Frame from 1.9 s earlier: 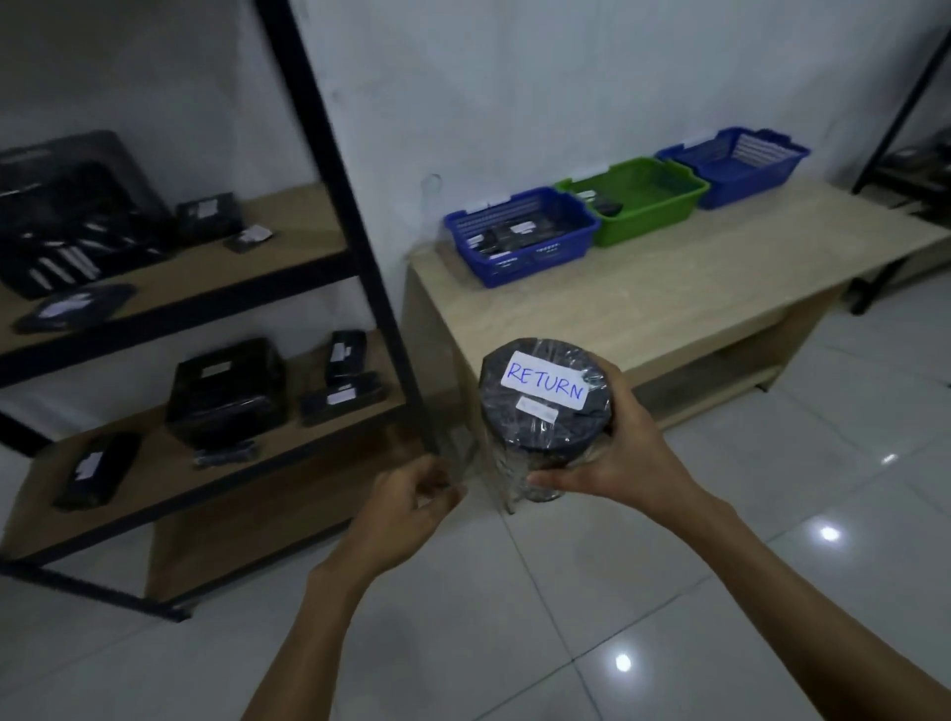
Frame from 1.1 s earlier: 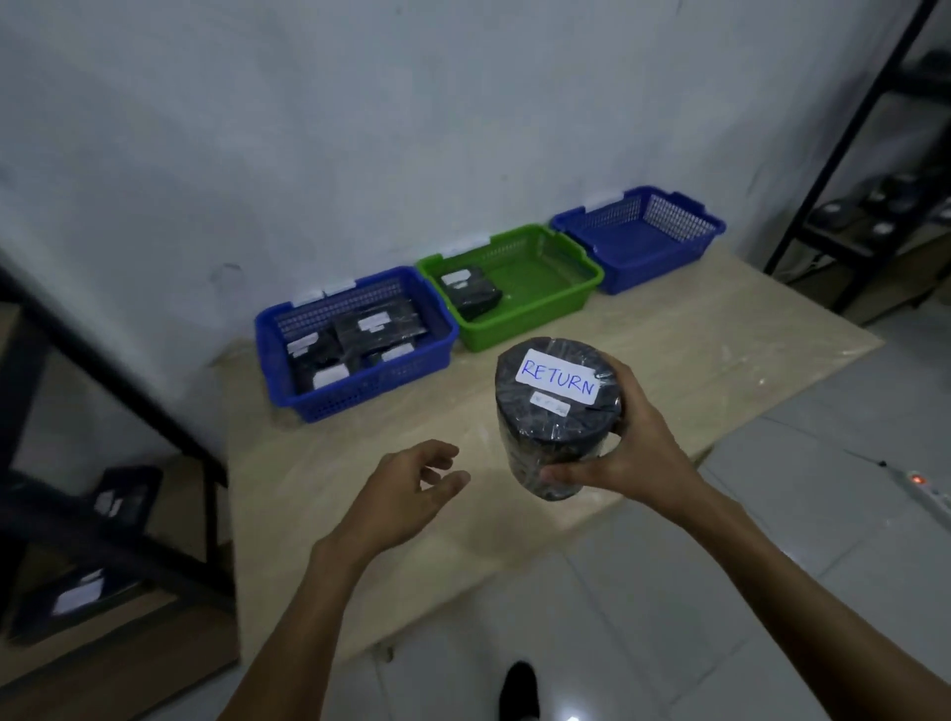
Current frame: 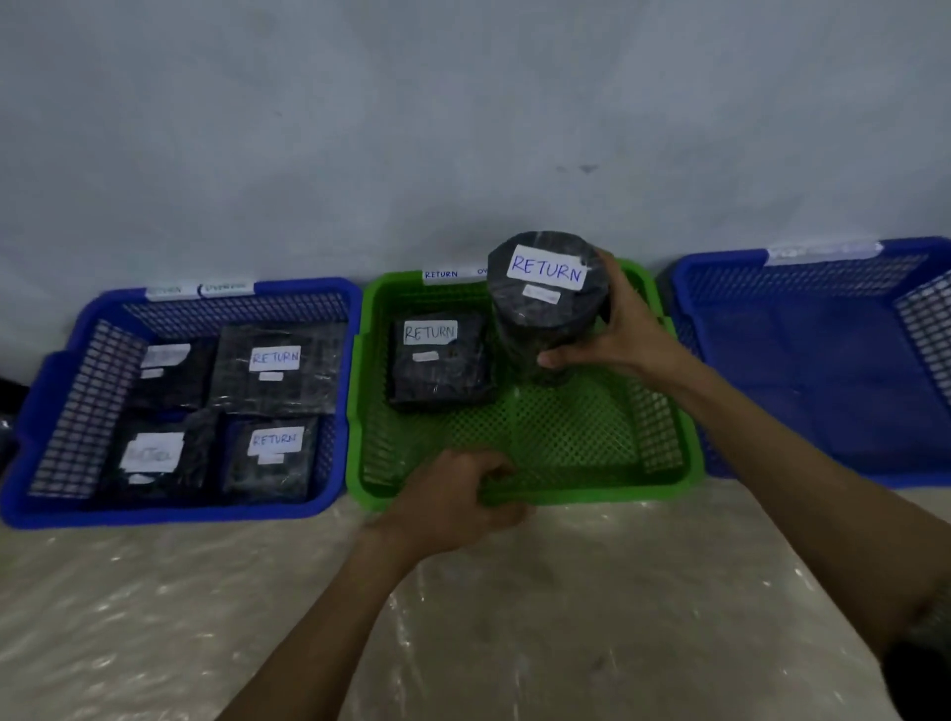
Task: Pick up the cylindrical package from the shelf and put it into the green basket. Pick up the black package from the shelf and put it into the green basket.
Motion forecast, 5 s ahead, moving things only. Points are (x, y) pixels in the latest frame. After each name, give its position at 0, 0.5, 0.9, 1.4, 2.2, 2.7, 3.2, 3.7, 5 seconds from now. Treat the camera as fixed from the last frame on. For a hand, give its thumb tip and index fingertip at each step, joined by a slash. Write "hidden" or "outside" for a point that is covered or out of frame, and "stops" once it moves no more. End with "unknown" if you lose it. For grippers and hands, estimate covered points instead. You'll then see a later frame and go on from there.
black cylindrical package: (545, 302) (525, 298) (533, 301) stops
left hand: (533, 507)/(516, 481) (535, 504)/(521, 483) (535, 501)/(517, 484) (539, 501)/(513, 476) outside unknown
right hand: (547, 369)/(568, 262) (541, 351)/(535, 256) (553, 353)/(549, 266) (553, 360)/(572, 278) outside outside unknown

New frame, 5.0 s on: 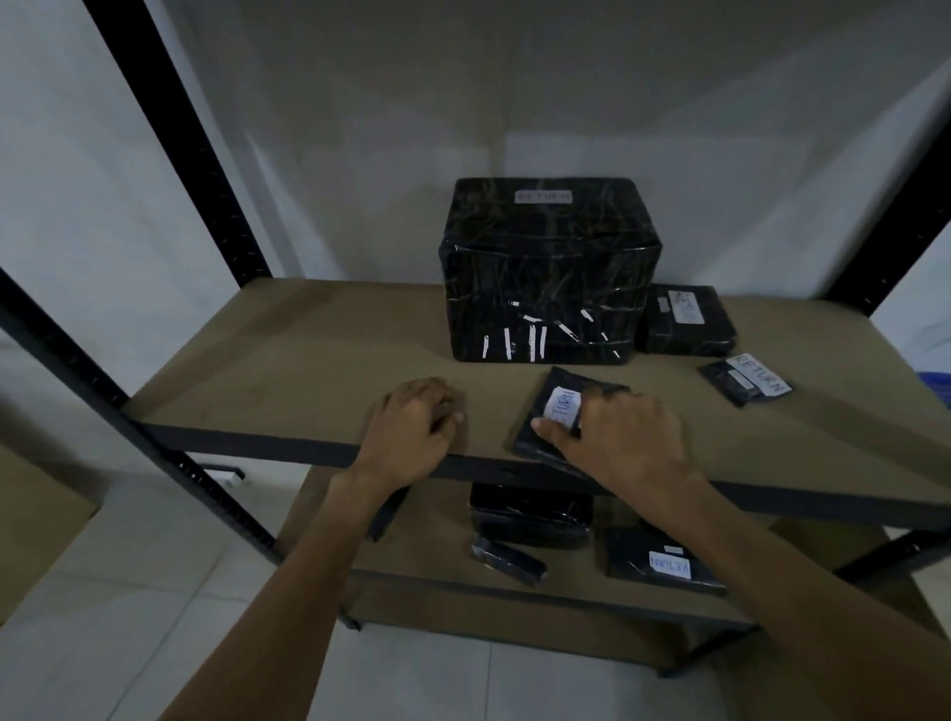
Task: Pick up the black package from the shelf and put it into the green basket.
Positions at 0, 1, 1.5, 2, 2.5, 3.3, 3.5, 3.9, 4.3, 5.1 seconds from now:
flat black rectangular package: (566, 418) (567, 414) (631, 460) outside outside outside outside outside outside outside
left hand: (458, 415)/(453, 402) (478, 413)/(474, 395) (505, 485)/(489, 446) outside/(646, 700) outside outside outside outside outside outside
right hand: (537, 417)/(592, 407) (552, 418)/(584, 406) (645, 463)/(675, 422) outside/(923, 717) outside outside outside outside outside outside

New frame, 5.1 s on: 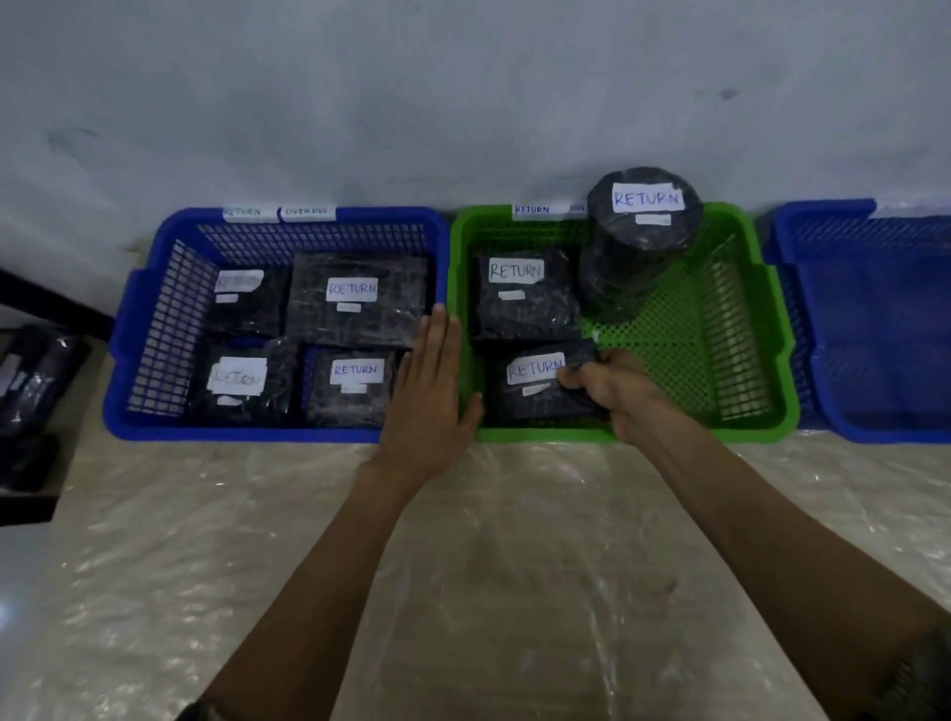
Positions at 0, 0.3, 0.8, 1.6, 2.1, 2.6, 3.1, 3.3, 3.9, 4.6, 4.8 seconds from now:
left hand: (478, 390)/(449, 316) (479, 389)/(449, 314) (485, 392)/(450, 313) (315, 717)/(311, 629) outside unknown
right hand: (555, 376)/(562, 365) (535, 386)/(552, 377) (538, 381)/(594, 353) (463, 704)/(478, 634) outside unknown

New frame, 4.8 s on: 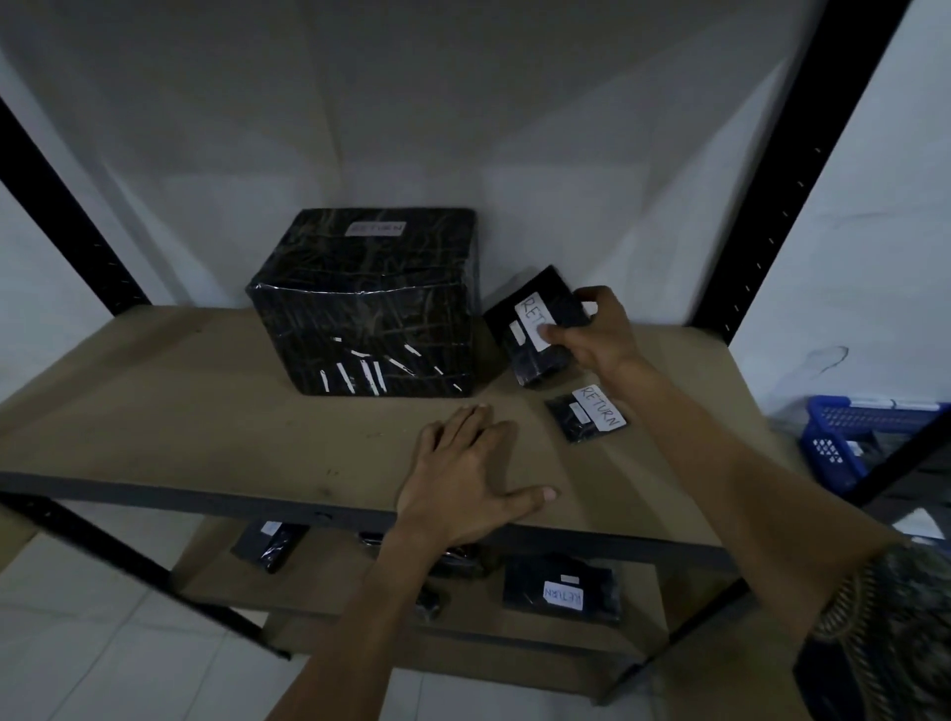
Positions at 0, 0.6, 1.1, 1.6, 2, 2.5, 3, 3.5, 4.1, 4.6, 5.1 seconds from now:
black square box package: (536, 326) (560, 387) outside hidden hidden hidden outside outside outside outside outside
left hand: (549, 490)/(511, 414) (526, 536)/(504, 462) outside outside unknown
right hand: (536, 334)/(571, 299) (573, 406)/(607, 352) outside/(836, 689) unknown

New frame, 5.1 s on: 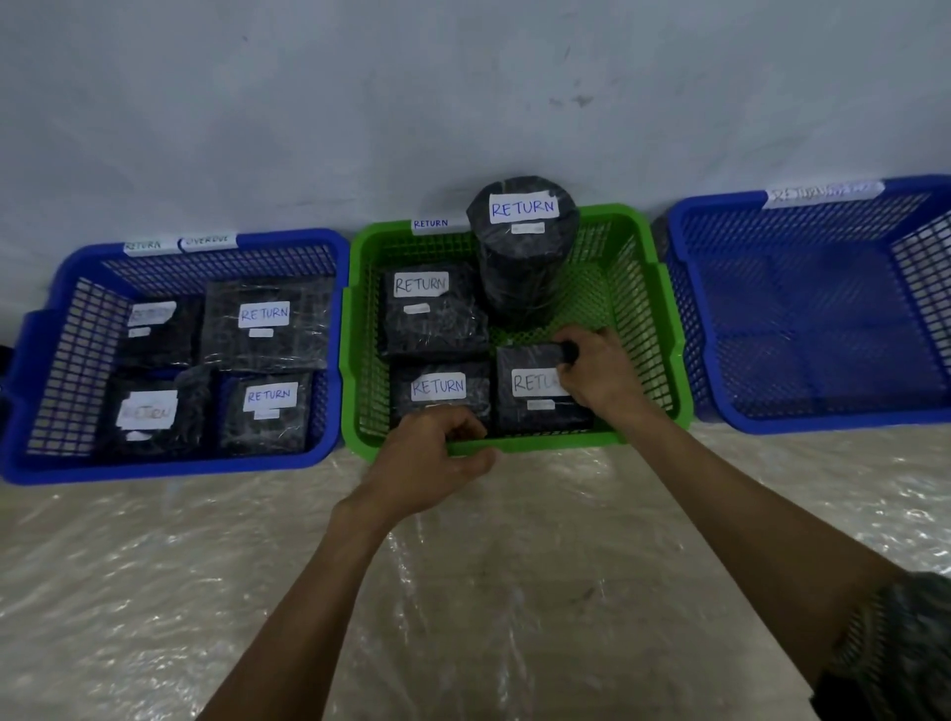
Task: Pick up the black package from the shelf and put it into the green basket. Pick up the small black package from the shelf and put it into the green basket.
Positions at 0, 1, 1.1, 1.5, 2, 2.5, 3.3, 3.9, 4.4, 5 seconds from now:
left hand: (498, 453)/(487, 440) (327, 666)/(317, 622) outside outside unknown
right hand: (564, 362)/(554, 332) (479, 568)/(483, 538) (422, 701)/(427, 687) outside unknown

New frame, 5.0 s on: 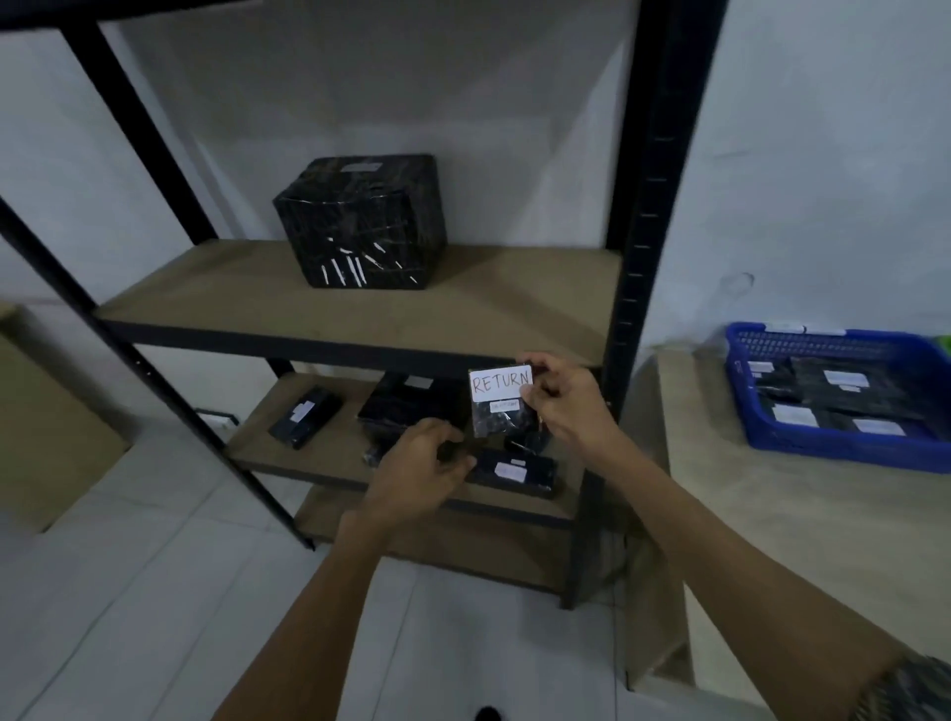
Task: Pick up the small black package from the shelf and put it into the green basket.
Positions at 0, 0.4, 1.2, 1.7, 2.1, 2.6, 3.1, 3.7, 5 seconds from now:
small flat black package: (502, 400) (656, 558) outside outside outside outside outside outside outside
left hand: (473, 458)/(463, 438) (585, 646)/(561, 600) outside outside outside outside outside outside outside
right hand: (526, 388)/(516, 361) (690, 547)/(673, 506) outside outside outside outside outside outside outside

